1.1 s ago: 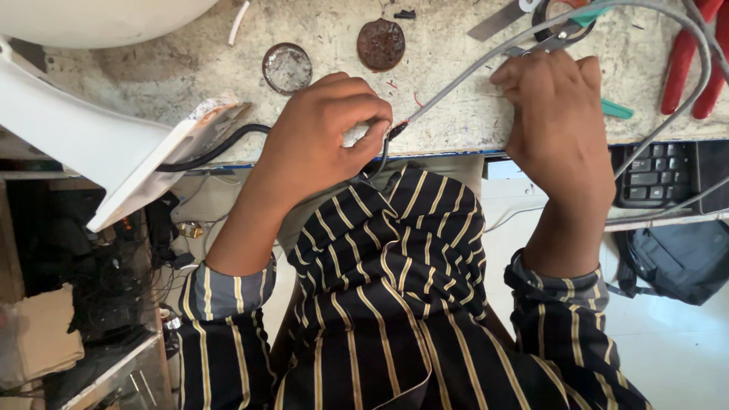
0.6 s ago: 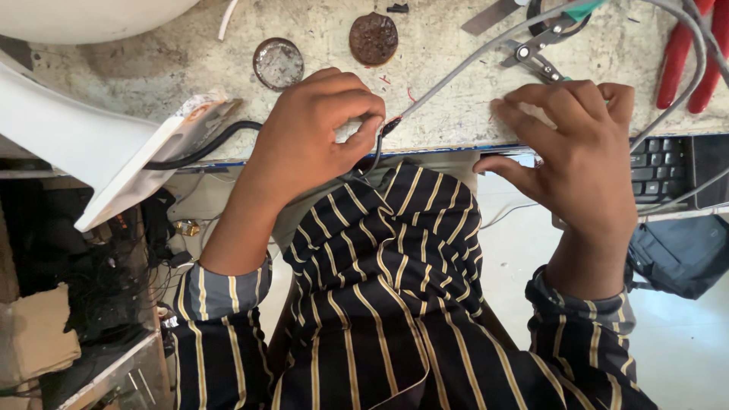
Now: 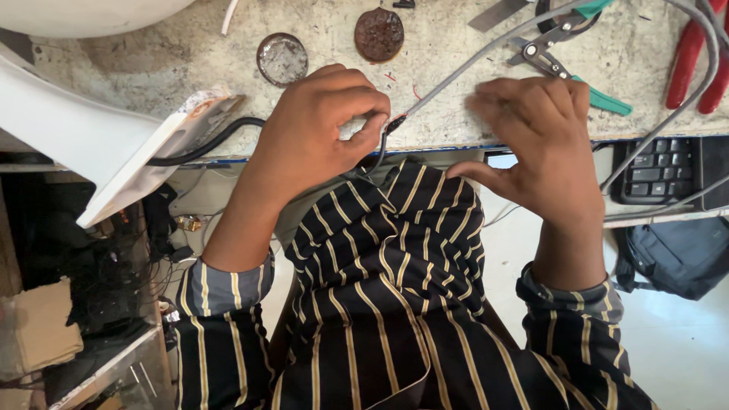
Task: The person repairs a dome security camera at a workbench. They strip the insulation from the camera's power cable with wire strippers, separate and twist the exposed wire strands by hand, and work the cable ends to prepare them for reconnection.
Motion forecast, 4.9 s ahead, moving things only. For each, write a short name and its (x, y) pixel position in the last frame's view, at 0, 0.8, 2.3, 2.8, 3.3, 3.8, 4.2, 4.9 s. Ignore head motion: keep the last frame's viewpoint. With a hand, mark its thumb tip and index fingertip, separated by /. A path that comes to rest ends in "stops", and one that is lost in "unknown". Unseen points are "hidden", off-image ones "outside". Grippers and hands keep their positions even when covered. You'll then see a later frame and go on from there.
right hand: (450, 176)/(476, 108) (416, 159)/(427, 129) (405, 109)/(412, 107) (401, 114)/(407, 109) (400, 115)/(409, 102) (403, 119)/(413, 108) (403, 115)/(430, 96) (400, 114)/(432, 97)

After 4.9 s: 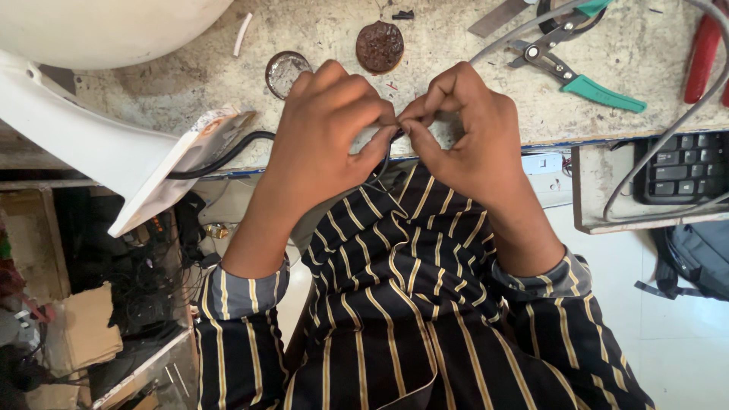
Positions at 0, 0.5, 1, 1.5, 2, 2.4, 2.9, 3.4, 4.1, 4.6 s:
long grey cable: (497, 44) (497, 45) (494, 47) (493, 48) (491, 47) (487, 50) (486, 51) stops
left hand: (390, 135)/(383, 121) (388, 134)/(394, 117) (381, 131)/(385, 121) (377, 131)/(387, 117) (381, 128)/(385, 120) (379, 138)/(381, 123) (376, 131)/(383, 124) (369, 128)/(378, 125) (384, 137)/(382, 127) (378, 133)/(379, 118)
right hand: (407, 120)/(438, 103) (406, 122)/(437, 105) (405, 122)/(439, 111) (405, 121)/(442, 112) (403, 120)/(442, 113) (401, 122)/(443, 120) stops

